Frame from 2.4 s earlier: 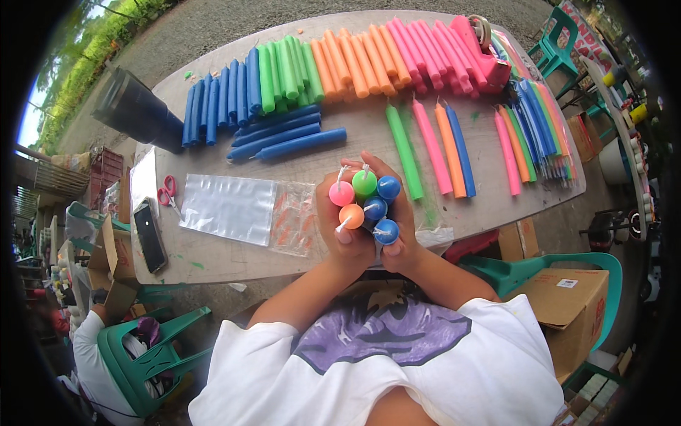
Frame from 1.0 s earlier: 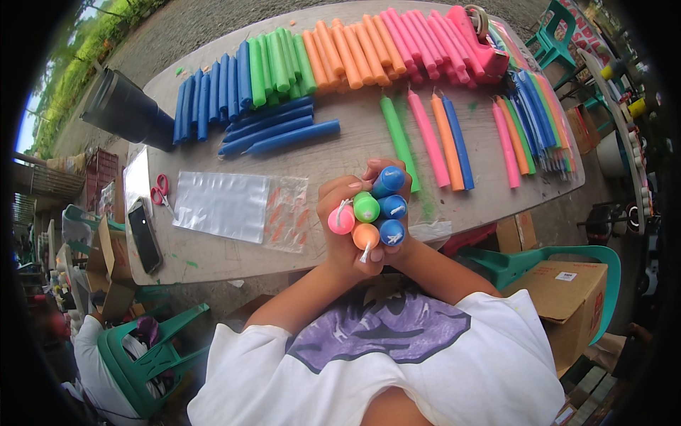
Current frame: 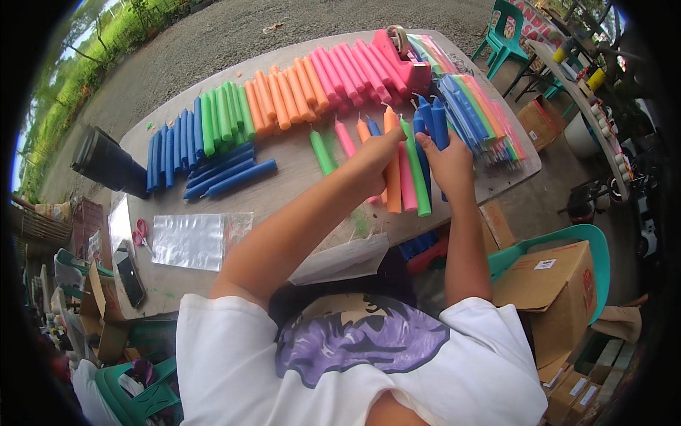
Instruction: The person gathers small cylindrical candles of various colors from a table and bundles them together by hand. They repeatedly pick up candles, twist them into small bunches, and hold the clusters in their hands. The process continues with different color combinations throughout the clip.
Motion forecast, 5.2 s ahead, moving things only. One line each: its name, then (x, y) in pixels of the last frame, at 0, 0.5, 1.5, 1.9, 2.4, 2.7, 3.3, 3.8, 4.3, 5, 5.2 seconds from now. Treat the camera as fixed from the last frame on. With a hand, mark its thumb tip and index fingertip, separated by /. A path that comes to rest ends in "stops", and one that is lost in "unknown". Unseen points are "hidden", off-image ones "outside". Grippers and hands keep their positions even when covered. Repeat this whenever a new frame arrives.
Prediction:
bunch of orange, pink, green and blue candles: (408, 170) (421, 156) (416, 144) (415, 141) (412, 149) stops
pair of blue candles: (434, 126) (458, 146) (460, 172) (477, 204) (487, 237) (494, 258) (418, 198) (262, 192) (299, 199) (295, 204) (301, 205)
bunch of pink, orange and green candles: (442, 132) (442, 132) (442, 132) (442, 132) (462, 185) (476, 199) (318, 189) (241, 204) (276, 213) stops
green candle: (322, 153) (322, 153) (361, 152) (351, 156) stops
pink candle: (346, 142) (346, 142) (370, 145) (372, 151) (365, 152) stops
orange candle: (363, 132) (363, 132) (380, 141) (382, 146) (380, 153) stops
blue candle: (373, 128) (373, 128) (390, 135) (393, 140) (390, 150) stops
left hand: (408, 135)/(403, 144) (397, 148)/(388, 126) (433, 201)/(444, 167) (444, 200)/(450, 177) (473, 208)/(481, 224) (493, 211)/(489, 214) (359, 215)/(342, 193) (262, 218)/(250, 173) (248, 220)/(283, 183) (237, 222)/(284, 176) (235, 223)/(287, 175)
right hand: (417, 136)/(432, 137) (447, 158)/(456, 151) (457, 179)/(468, 167) (470, 212)/(482, 198) (477, 229)/(480, 214) (488, 254)/(487, 236) (410, 193)/(398, 169) (271, 216)/(275, 160) (307, 224)/(290, 184) (302, 230)/(285, 191) (300, 235)/(289, 191)

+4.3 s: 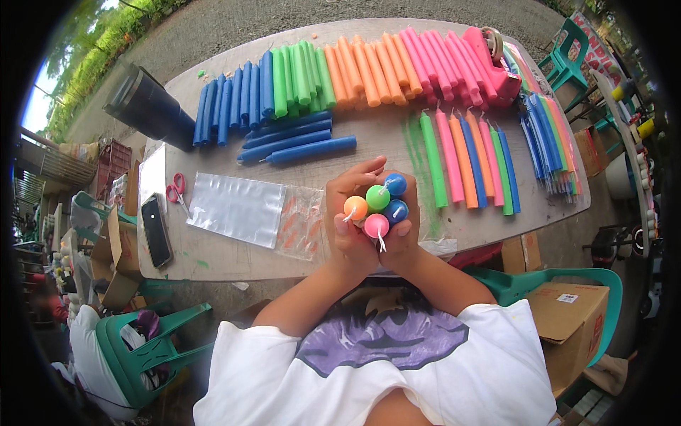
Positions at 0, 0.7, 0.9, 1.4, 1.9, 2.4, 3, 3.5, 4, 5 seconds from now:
pair of blue candles: (395, 198) (389, 203) (394, 205) (393, 204) (383, 198) (330, 168) (268, 173) stops
bunch of pink, orange and green candles: (370, 211) (361, 206) (363, 206) (364, 192) (328, 222) (257, 262) (252, 269) (252, 267) (268, 252) (347, 233)
bunch of four blue candles: (294, 138) (294, 138) (294, 138) (294, 138) (294, 138) (294, 138) (294, 138) (284, 144) (300, 147) (382, 205)
left hand: (338, 214)/(373, 174) (317, 211)/(371, 166) (315, 212)/(373, 165) (331, 195)/(374, 162) (390, 232)/(359, 195) (330, 222)/(298, 220) (347, 231)/(317, 219) (342, 229)/(317, 219) (343, 217)/(323, 203) (369, 256)/(351, 188)
right hand: (400, 228)/(376, 175) (396, 235)/(371, 182) (390, 238)/(377, 184) (383, 235)/(381, 182) (352, 227)/(370, 183) (336, 192)/(334, 162) (290, 155)/(282, 129) (309, 161)/(307, 126) (330, 174)/(330, 143) (365, 256)/(390, 182)

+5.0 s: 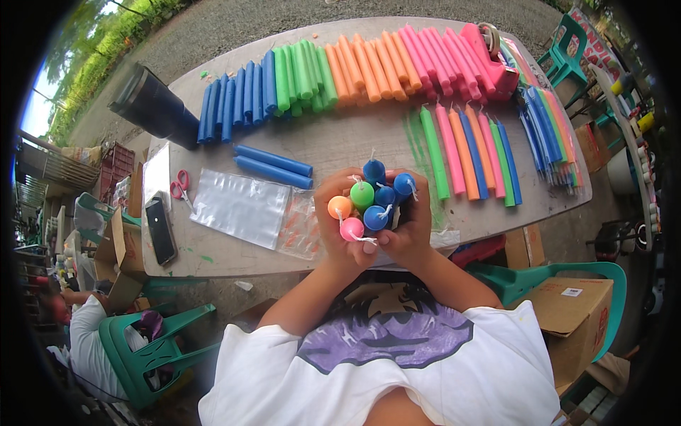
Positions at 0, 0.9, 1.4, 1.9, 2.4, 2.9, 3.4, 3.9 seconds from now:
bunch of pink, orange and green candles: (351, 210) (358, 212) (363, 207) (366, 211) (358, 213) (353, 216) (362, 207) (359, 184)
bunch of four blue candles: (385, 194) (392, 219) (395, 213) (396, 222) (388, 227) (383, 230) (397, 212) (401, 200)
left hand: (373, 243)/(355, 179) (350, 229)/(369, 180) (368, 231)/(366, 179) (361, 227)/(361, 182) (334, 231)/(347, 180) (307, 226)/(337, 183) (379, 227)/(356, 179) (380, 202)/(360, 170)
right hand: (369, 244)/(392, 173) (414, 240)/(379, 167) (416, 232)/(376, 168) (398, 234)/(381, 167) (389, 239)/(380, 167) (388, 245)/(374, 173) (390, 234)/(395, 185) (374, 219)/(391, 169)

